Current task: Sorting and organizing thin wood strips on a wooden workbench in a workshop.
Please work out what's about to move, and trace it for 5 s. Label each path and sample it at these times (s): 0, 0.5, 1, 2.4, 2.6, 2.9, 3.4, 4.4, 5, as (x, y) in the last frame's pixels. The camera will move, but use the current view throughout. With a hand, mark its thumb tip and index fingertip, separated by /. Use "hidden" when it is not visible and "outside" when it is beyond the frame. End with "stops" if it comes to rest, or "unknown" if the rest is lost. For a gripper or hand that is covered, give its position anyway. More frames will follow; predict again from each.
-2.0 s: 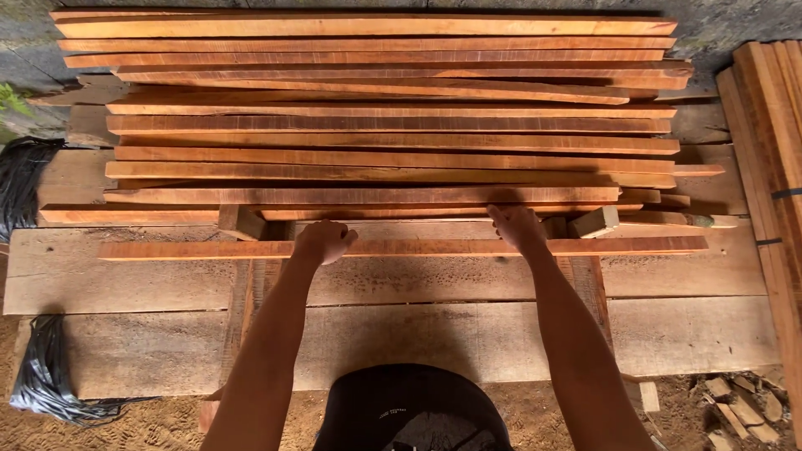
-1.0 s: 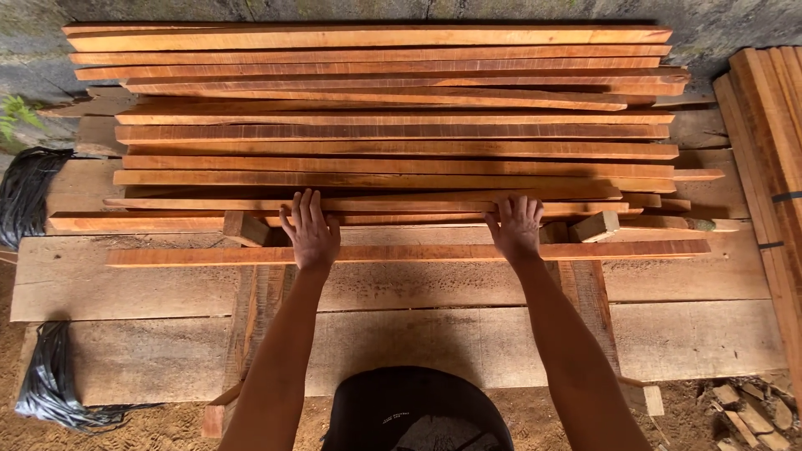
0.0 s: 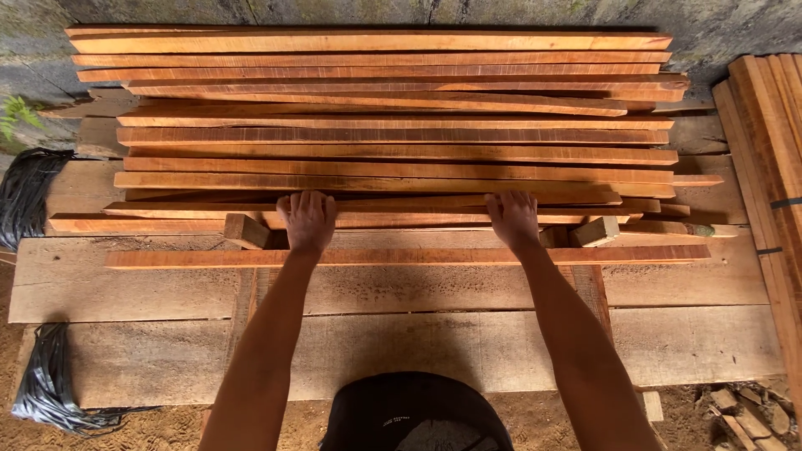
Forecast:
long orange wood strip: (400, 169) (405, 169) (402, 180) (407, 196) (403, 213) (405, 226) (410, 257) (415, 254) (413, 271)
left hand: (329, 199)/(323, 202) (336, 180)/(326, 162) (343, 187)/(329, 173) (325, 206)/(303, 182) (312, 210)/(296, 201) (329, 236)/(309, 210) (333, 264)/(318, 243) (347, 267)/(329, 246) (338, 283)/(329, 264)
right hand: (483, 198)/(494, 197) (481, 184)/(493, 164) (484, 195)/(496, 175) (511, 204)/(527, 177) (541, 198)/(543, 197) (503, 233)/(524, 216) (504, 260)/(515, 242) (476, 268)/(488, 248) (490, 281)/(494, 261)

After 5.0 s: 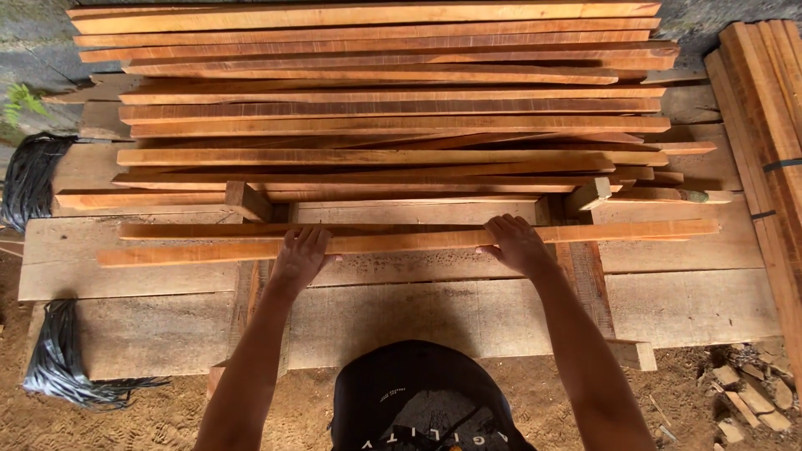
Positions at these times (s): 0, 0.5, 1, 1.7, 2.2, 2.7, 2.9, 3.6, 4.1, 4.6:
long reddish-brown wood strip: (403, 229) (403, 229) (403, 229) (403, 229) (403, 229) (418, 257) (418, 257) (408, 212) stops
long orange wood strip: (409, 241) (417, 253) (413, 229) stops
left hand: (335, 254)/(325, 235) (334, 267)/(330, 248) (335, 237)/(331, 219) (328, 235)/(331, 215) (334, 234)/(326, 207) (351, 259)/(340, 249) (351, 261)/(340, 249) (341, 227)/(330, 207) stops
right hand: (485, 249)/(488, 230) (483, 264)/(487, 243) (483, 238)/(483, 218) (485, 232)/(487, 209) (483, 229)/(491, 202) (473, 261)/(485, 252) (474, 269)/(485, 249) (481, 222)/(491, 202) (476, 223)/(487, 204) (485, 226)/(489, 205)

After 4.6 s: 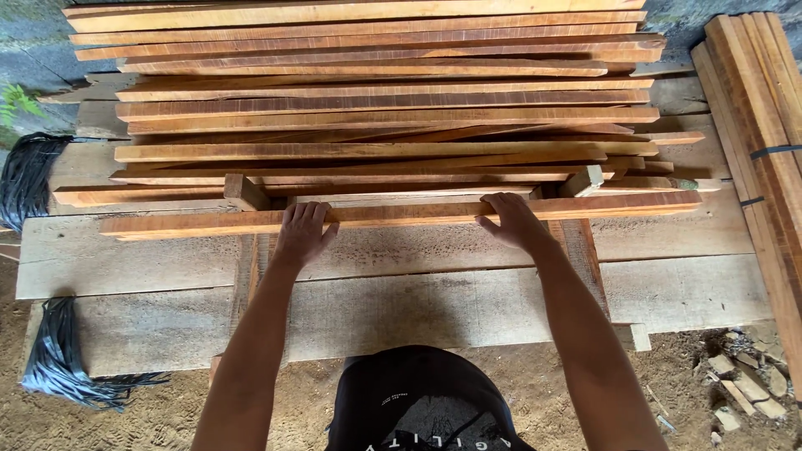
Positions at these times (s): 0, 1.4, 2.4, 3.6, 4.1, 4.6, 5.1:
left hand: (338, 226)/(326, 209) (331, 228)/(321, 212) (335, 219)/(320, 217) (324, 201)/(319, 208) (337, 239)/(329, 222) (341, 220)/(326, 210) (319, 189)/(308, 164)
right hand: (480, 224)/(483, 204) (481, 223)/(491, 210) (477, 204)/(485, 208) (488, 183)/(494, 200) (479, 236)/(485, 213) (483, 195)/(489, 189) (479, 184)/(491, 158)

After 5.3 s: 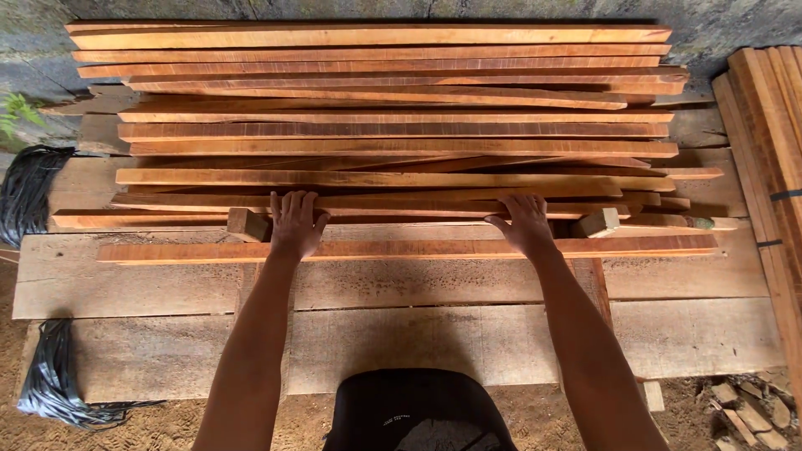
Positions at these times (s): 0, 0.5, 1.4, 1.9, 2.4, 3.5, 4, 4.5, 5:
shorter tapered wood strip: (368, 203) (379, 201) (390, 195) (383, 209) (396, 240) (401, 280) (400, 280) (406, 279) (401, 267)
left hand: (325, 216)/(312, 195) (327, 217)/(316, 195) (300, 201)/(281, 178) (285, 213)/(282, 198) (317, 251)/(293, 228) (339, 291)/(327, 269) (334, 283)/(323, 268) (333, 283)/(323, 269) (330, 276)/(326, 268)
right hand: (489, 220)/(499, 197) (497, 213)/(515, 187) (527, 203)/(548, 172) (543, 203)/(551, 194) (523, 242)/(535, 217) (501, 284)/(510, 261) (504, 277)/(508, 263) (504, 283)/(510, 268) (499, 271)/(504, 266)

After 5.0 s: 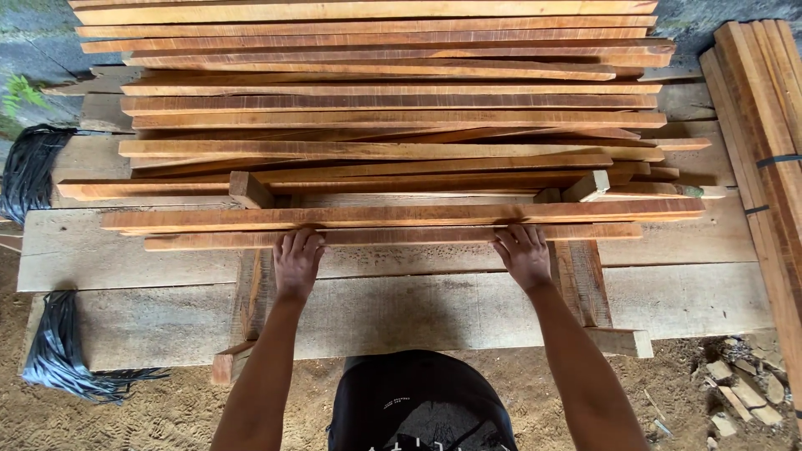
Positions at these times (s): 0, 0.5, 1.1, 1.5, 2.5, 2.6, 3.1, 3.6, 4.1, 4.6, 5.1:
long golden-orange wood strip: (400, 119) (400, 119) (400, 119) (400, 119) (400, 119) (400, 119) (400, 119) (400, 119) (390, 120) (409, 133) (393, 140)
left hand: (325, 248)/(321, 240) (336, 244)/(335, 233) (355, 236)/(353, 234) (367, 229)/(353, 209) (363, 209)/(356, 210) (363, 209)/(355, 210) (357, 181)/(355, 182) (321, 121)/(321, 113) (335, 136)/(326, 104) (335, 150)/(322, 126) (316, 155)/(307, 132)
right hand: (492, 241)/(497, 235) (481, 237)/(490, 227) (467, 233)/(482, 221) (472, 229)/(488, 208) (480, 198)/(496, 206) (480, 198)/(495, 205) (476, 192)/(484, 189) (483, 132)/(487, 120) (464, 147)/(483, 120) (471, 153)/(483, 126) (482, 150)/(490, 132)

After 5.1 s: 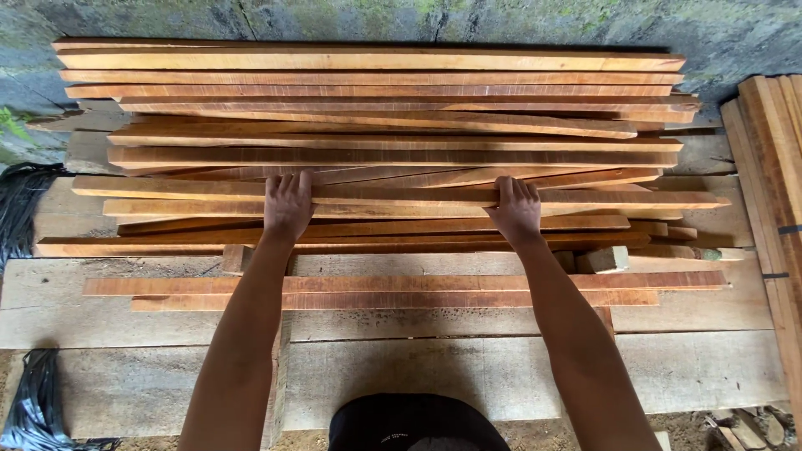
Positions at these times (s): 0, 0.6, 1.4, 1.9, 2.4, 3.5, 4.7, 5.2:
long golden-orange wood strip: (399, 197) (390, 220) (398, 287) (406, 304) (402, 301) (404, 294) stops
left hand: (315, 204)/(307, 183) (297, 223)/(280, 208) (315, 285)/(293, 265) (331, 311)/(314, 290) (317, 306)/(308, 287) (310, 299)/(306, 283) (337, 295)/(340, 280) (336, 305)/(334, 263)
right hand: (490, 203)/(499, 189) (523, 219)/(527, 203) (523, 285)/(542, 265) (506, 307)/(519, 289) (515, 305)/(524, 290) (529, 296)/(541, 284) (522, 295)/(528, 281) (499, 308)/(499, 264)

